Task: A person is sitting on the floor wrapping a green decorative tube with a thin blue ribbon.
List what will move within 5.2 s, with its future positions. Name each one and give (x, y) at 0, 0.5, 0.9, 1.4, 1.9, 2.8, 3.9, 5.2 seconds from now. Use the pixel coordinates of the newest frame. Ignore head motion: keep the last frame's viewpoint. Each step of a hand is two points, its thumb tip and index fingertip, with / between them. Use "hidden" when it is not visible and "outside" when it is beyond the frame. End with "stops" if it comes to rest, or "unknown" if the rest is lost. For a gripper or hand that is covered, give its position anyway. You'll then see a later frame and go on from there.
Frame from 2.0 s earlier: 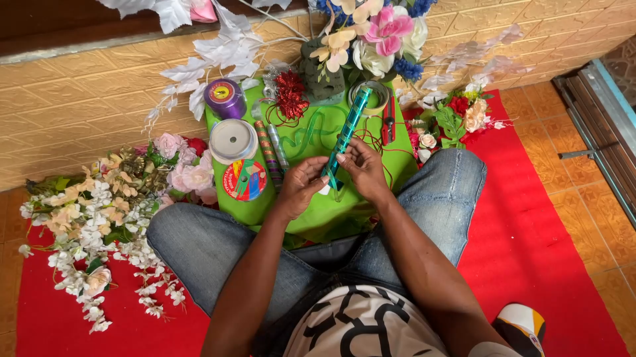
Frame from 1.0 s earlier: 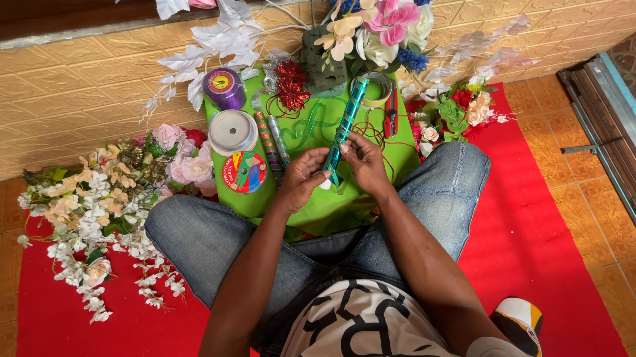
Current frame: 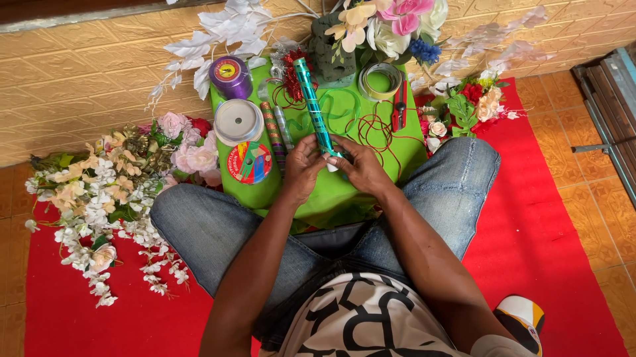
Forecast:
shiny green wrapped tube: (316, 114) (305, 118) (297, 128) (295, 131) stops
thin metallic blue ribbon: (335, 157) (336, 157) (335, 160) (337, 158) (337, 158) (340, 157) (342, 151) (354, 147)
left hand: (331, 155)/(322, 133) (306, 139)/(313, 139) (303, 137)/(296, 128) (302, 136)/(296, 133) (290, 132)/(291, 136) (294, 132)/(291, 134) (293, 128)/(287, 121) (289, 127)/(281, 118)
right hand: (329, 157)/(326, 133) (330, 162)/(324, 139) (326, 164)/(319, 144) (328, 163)/(323, 142) (327, 162)/(321, 141) (331, 160)/(325, 142) (334, 154)/(330, 143) (340, 144)/(346, 144)

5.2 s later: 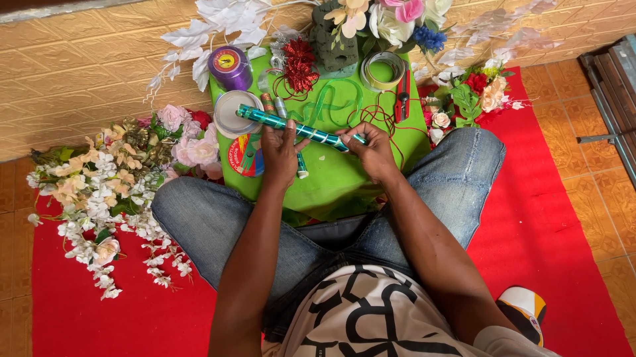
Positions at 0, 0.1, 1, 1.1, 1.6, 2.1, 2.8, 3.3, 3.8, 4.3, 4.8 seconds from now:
shiny green wrapped tube: (293, 128) (293, 128) (296, 131) (296, 131) (298, 130) (297, 131) (304, 135) (314, 141) (317, 144) (314, 141) (312, 141)
thin metallic blue ribbon: (356, 139) (356, 139) (326, 162) (329, 171) (331, 173) (320, 173) (321, 168) (318, 197) (337, 178) (335, 173) (328, 168)
left hand: (289, 119)/(281, 110) (289, 120)/(283, 111) (293, 124)/(285, 113) (291, 123)/(284, 112) (297, 124)/(289, 114) (299, 124)/(287, 111) (311, 130)/(304, 122) (316, 134)/(311, 132) (320, 136)/(314, 136) (315, 137)/(305, 139) (317, 137)/(310, 136)
right hand: (342, 136)/(347, 136) (342, 136)/(347, 136) (333, 148)/(339, 138) (333, 148)/(339, 140) (331, 151)/(330, 143) (331, 150)/(319, 136) (328, 151)/(325, 152) (331, 150)/(333, 153) (336, 148)/(337, 151) (325, 161)/(326, 142) (325, 164)/(321, 151)

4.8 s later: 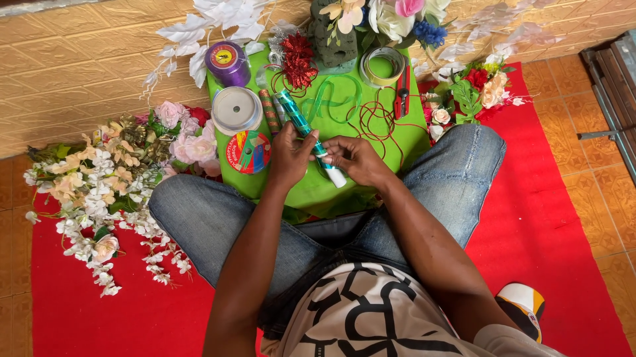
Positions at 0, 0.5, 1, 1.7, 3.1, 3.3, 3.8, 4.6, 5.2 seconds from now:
shiny green wrapped tube: (311, 138) (311, 130) (314, 123) (312, 120) (292, 112) (291, 112) (298, 111) (292, 109) (297, 112)
thin metallic blue ribbon: (327, 165) (344, 211) (337, 200) (337, 198) (334, 193) (333, 192) (324, 179) (320, 176) (318, 173)
left hand: (316, 133)/(309, 133) (311, 129)/(311, 119) (317, 133)/(320, 127) (311, 129)/(314, 122) (302, 127)/(304, 117) (301, 127)/(300, 117) (302, 126)/(305, 116) (297, 126)/(299, 113) (301, 129)/(299, 118)
right hand: (324, 161)/(320, 148) (322, 155)/(320, 144) (322, 152)/(324, 139) (323, 153)/(322, 138) (312, 166)/(314, 138) (314, 165)/(314, 139) (318, 158)/(316, 146) (312, 161)/(315, 131) (315, 160)/(315, 133)

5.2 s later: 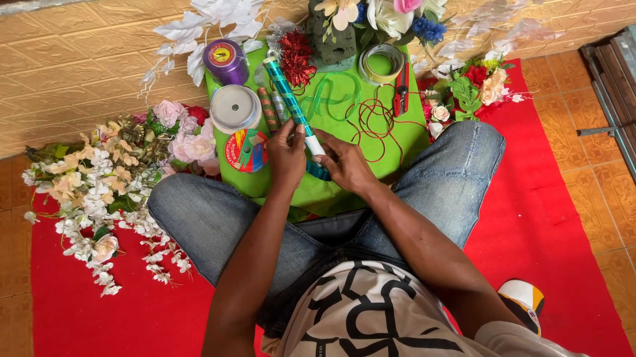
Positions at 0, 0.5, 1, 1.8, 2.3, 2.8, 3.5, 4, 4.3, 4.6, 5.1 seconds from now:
left hand: (300, 127)/(298, 116) (299, 126)/(301, 117) (301, 125)/(303, 114) (302, 127)/(305, 115) (307, 127)/(310, 117) (317, 130)/(314, 120) (302, 123)/(308, 117) stops
right hand: (315, 158)/(313, 131) (321, 152)/(317, 131) (314, 164)/(320, 134) (317, 159)/(322, 130) (318, 159)/(325, 127) (320, 157)/(325, 126) (318, 161)/(319, 129) (314, 154)/(315, 122) (317, 153)/(313, 126) stops

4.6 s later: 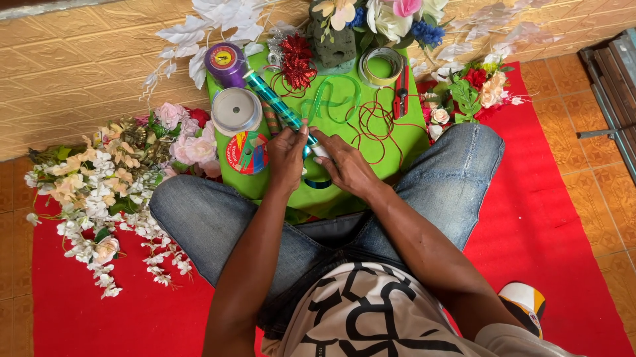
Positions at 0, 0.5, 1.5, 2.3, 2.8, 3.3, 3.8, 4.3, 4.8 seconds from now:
shiny green wrapped tube: (287, 116) (288, 117) (281, 116) (286, 117) (284, 118) (289, 118) (277, 116) (248, 123) (269, 124)
thin metallic blue ribbon: (316, 183) (315, 184) (311, 182) (315, 183) (313, 186) (313, 185) (305, 171) (294, 157) (300, 169)
left hand: (304, 127)/(309, 124) (304, 126)/(307, 121) (293, 123)/(301, 121) (307, 126)/(307, 117) (309, 129)/(306, 119) (316, 134)/(312, 121) (305, 128)/(300, 117) (270, 118)/(268, 110) (294, 127)/(289, 118)
right hand: (318, 158)/(312, 131) (314, 159)/(312, 129) (308, 164)/(307, 133) (318, 162)/(323, 124) (319, 157)/(325, 125) (319, 152)/(320, 131) (335, 140)/(331, 141) (323, 183)/(321, 184) (335, 168)/(332, 167)

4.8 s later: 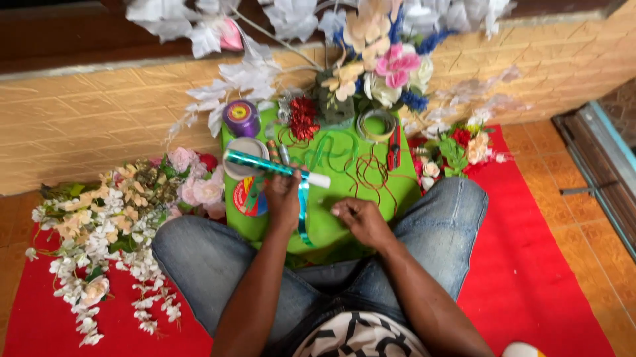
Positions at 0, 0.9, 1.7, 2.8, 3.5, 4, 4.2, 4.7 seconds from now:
shiny green wrapped tube: (277, 169) (310, 175) (314, 179) (315, 172) (314, 166) (321, 158) stops
thin metallic blue ribbon: (303, 210) (305, 227) (309, 237) (328, 199) (334, 198) stops
left hand: (300, 172)/(295, 164) (329, 186)/(327, 179) (332, 187)/(334, 185) (333, 188)/(327, 187) (323, 190)/(312, 162) (322, 186)/(316, 161) (321, 184)/(318, 161) (317, 180)/(322, 164)
right hand: (336, 210)/(333, 210) (350, 197)/(352, 184) (334, 208)/(332, 187) (330, 214)/(338, 190) (334, 186)/(323, 182) (340, 191)/(339, 187) stops

